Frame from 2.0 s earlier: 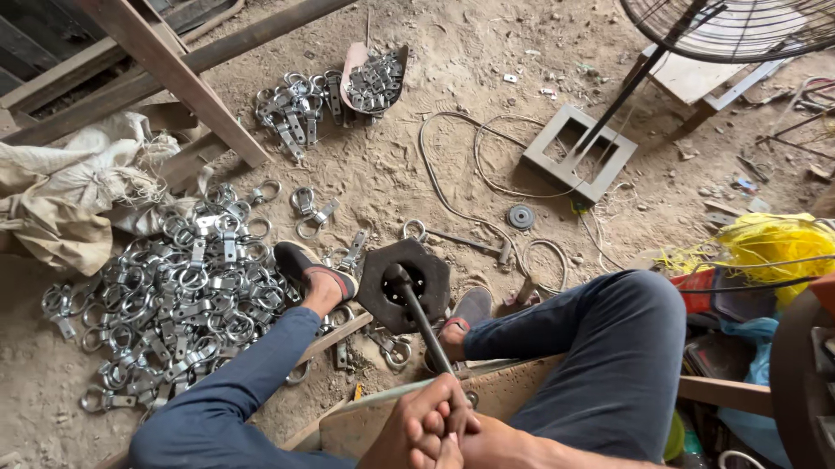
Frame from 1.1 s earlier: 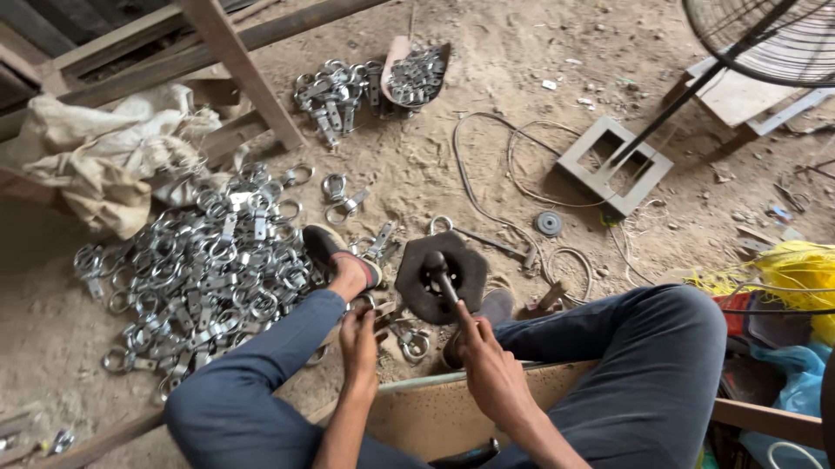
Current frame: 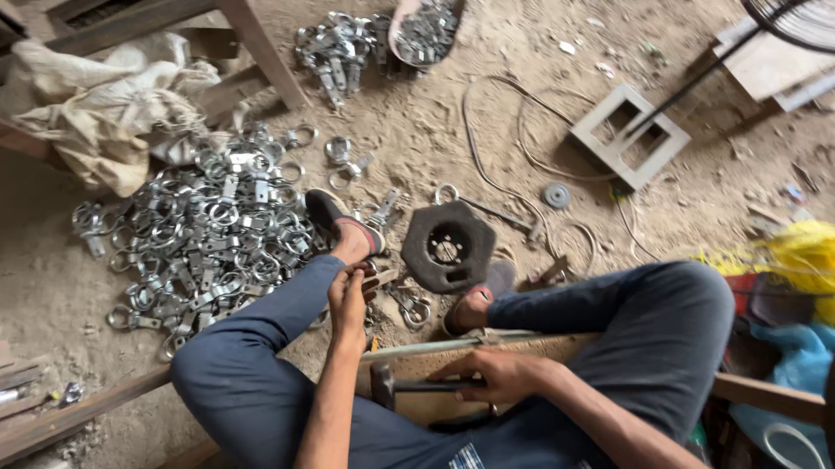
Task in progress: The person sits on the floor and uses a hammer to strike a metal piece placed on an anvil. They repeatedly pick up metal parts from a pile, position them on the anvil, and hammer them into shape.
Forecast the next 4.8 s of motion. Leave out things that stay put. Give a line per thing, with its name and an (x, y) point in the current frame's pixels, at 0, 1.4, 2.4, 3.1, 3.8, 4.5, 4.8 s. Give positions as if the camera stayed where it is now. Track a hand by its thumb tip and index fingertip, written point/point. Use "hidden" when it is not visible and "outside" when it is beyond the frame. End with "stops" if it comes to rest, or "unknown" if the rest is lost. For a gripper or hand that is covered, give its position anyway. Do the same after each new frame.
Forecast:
steel chisel punch: (463, 421) hidden hidden (448, 395) (472, 288) (480, 269) (504, 279)
small flat metal plate with hole: hidden outside (437, 267) (431, 267) (435, 281) (439, 273) (433, 279)
left hand: (358, 276)/(365, 271) outside (445, 274)/(446, 262) (447, 280)/(444, 269) (444, 291)/(437, 275) (436, 270)/(436, 270) (422, 264)/(428, 270)
right hand: (459, 401)/(431, 380) (425, 382)/(417, 365) (446, 404)/(435, 388) (466, 407)/(466, 387) (489, 293)/(494, 279) (495, 266)/(499, 255) (522, 276)/(526, 266)

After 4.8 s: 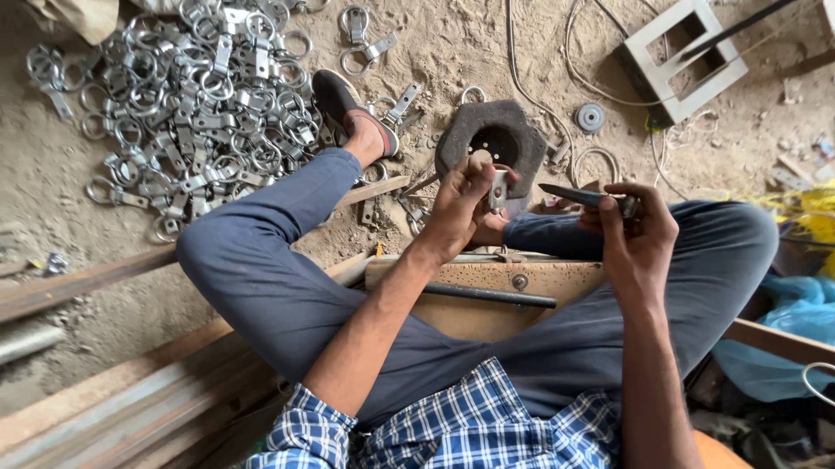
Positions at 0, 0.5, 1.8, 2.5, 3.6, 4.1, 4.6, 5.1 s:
steel hammer: (467, 292) (467, 292) (467, 292) (467, 292) (467, 292) (498, 278) (620, 270) (593, 199)
steel chisel punch: (584, 198) (584, 197) (518, 168) (515, 171) (509, 153) (507, 150) (509, 164) (490, 185)
left hand: (489, 172)/(490, 180) (494, 183)/(496, 170) (482, 181)/(482, 171) (482, 181)/(481, 172) (521, 173)/(511, 160) (523, 173)/(517, 159) (518, 180)/(513, 156) (511, 186)/(507, 168)
right hand: (603, 198)/(607, 187) (597, 200)/(610, 172) (512, 167)/(520, 138) (510, 170)/(520, 141) (458, 291)/(465, 263) (488, 286)/(478, 263) (621, 281)/(608, 268) (579, 225)/(585, 235)

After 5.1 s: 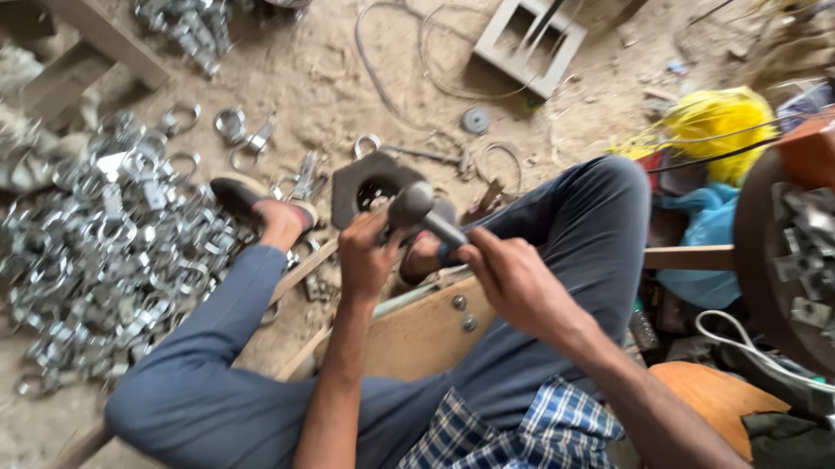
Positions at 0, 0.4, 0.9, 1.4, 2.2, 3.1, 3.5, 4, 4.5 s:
steel hammer: (446, 232) (436, 236) (497, 218) (505, 241) (509, 239) (509, 237) (507, 235) (516, 229) (505, 224)
steel chisel punch: (389, 232) (383, 231) (363, 201) (391, 192) (406, 189) (404, 191) (403, 191) (396, 208) (346, 233)
left hand: (408, 225)/(396, 212) (405, 231)/(397, 218) (392, 211)/(380, 198) (414, 204)/(398, 192) (426, 203)/(410, 194) (424, 205)/(407, 196) (422, 206)/(405, 197) (411, 220)/(387, 203) (367, 232)/(351, 225)
right hand: (461, 249)/(473, 253) (444, 256)/(458, 259) (505, 232)/(496, 252) (504, 242)/(488, 259) (508, 243)/(493, 263) (508, 240)/(494, 262) (505, 240)/(493, 260) (520, 243)/(513, 256) (506, 235)/(500, 251)

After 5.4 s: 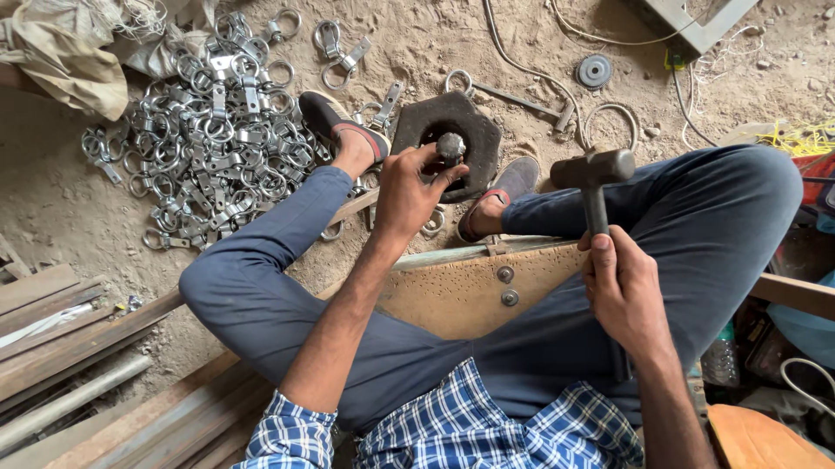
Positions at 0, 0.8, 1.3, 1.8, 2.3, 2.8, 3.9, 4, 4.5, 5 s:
steel hammer: (598, 224) (576, 224) (554, 217) (551, 207) (574, 209) (573, 206) (570, 206) (568, 206) (562, 211) (541, 182)
steel chisel punch: (445, 152) (448, 160) (452, 160) (419, 155) (429, 140) (440, 150) (450, 150) stops
left hand: (466, 170)/(455, 152) (467, 175)/(457, 160) (467, 177)/(458, 162) (446, 163)/(435, 148) (452, 154)/(445, 140) (462, 160)/(449, 146) (465, 162)/(453, 145) (467, 163)/(455, 147) (465, 166)/(449, 138) (458, 170)/(448, 145)
right hand: (596, 234)/(580, 251) (575, 234)/(565, 251) (529, 226)/(541, 223) (548, 223)/(542, 232) (573, 217)/(557, 237) (571, 214)/(555, 233) (568, 213)/(551, 234) (566, 213)/(550, 234) (561, 215)/(550, 232) (541, 203)/(549, 217)

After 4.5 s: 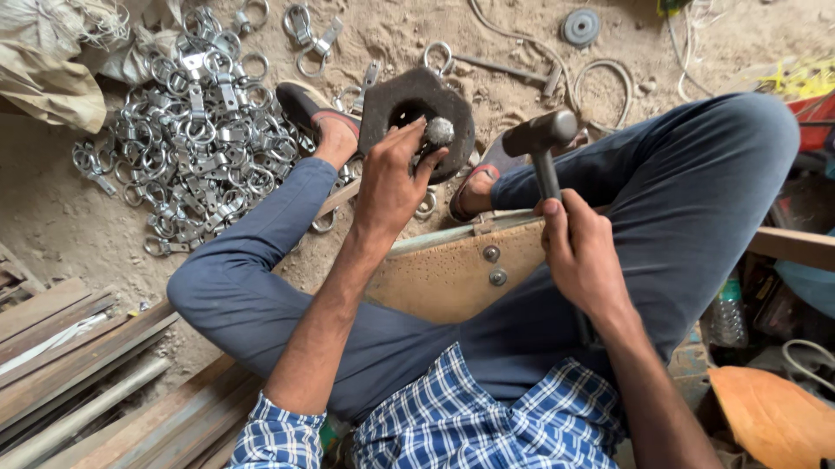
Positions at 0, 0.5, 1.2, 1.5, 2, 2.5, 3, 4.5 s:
steel hammer: (551, 190) (519, 164) (570, 196) (576, 196) (576, 191) (568, 193) (503, 188) (496, 206)
steel chisel punch: (434, 137) (432, 139) (424, 149) (423, 142) (419, 148) (424, 147) (424, 148) (422, 153)
left hand: (447, 150)/(429, 123) (442, 155)/(429, 130) (445, 155)/(433, 142) (446, 150)/(432, 136) (441, 155)/(435, 141) (442, 156)/(431, 144) stops
right hand: (549, 195)/(540, 213) (518, 188)/(530, 201) (570, 206)/(557, 228) (575, 206)/(560, 226) (575, 202)/(558, 221) (566, 203)/(555, 222) (498, 211)/(512, 215) (476, 226)/(494, 219)

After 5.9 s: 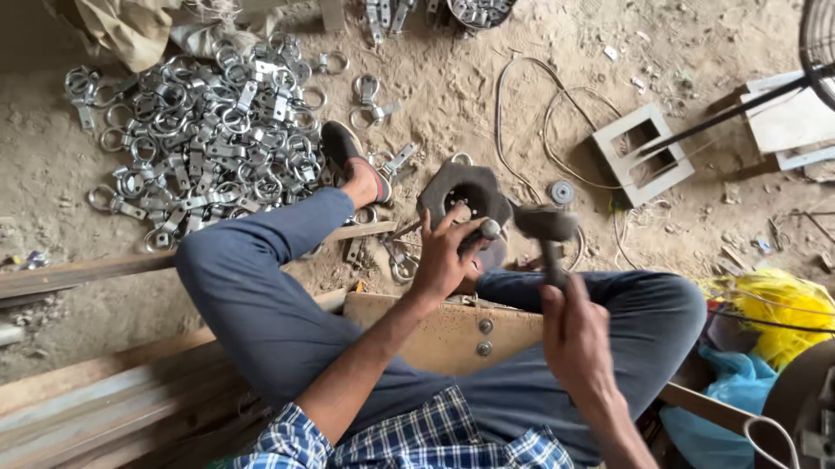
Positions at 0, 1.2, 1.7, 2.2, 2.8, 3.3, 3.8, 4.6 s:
steel hammer: (553, 271) (553, 282) (536, 276) (519, 272) (492, 299) (560, 300) (555, 296) (550, 298)
steel chisel punch: (480, 234) (478, 239) (476, 240) (470, 239) (449, 228) (437, 261) (441, 295) (445, 342)
left hand: (487, 240)/(485, 219) (487, 248)/(485, 224) (486, 252)/(484, 223) (482, 251)/(478, 214) (437, 198)/(457, 189) (452, 218)/(453, 229) (473, 332)/(491, 295) (471, 226)/(467, 210)
right hand: (551, 284)/(553, 283) (552, 302)/(560, 306) (535, 292)/(543, 291) (523, 299)/(525, 295) (502, 289)/(480, 301) (565, 300)/(544, 310) (560, 295)/(540, 305) (554, 296)/(534, 306)

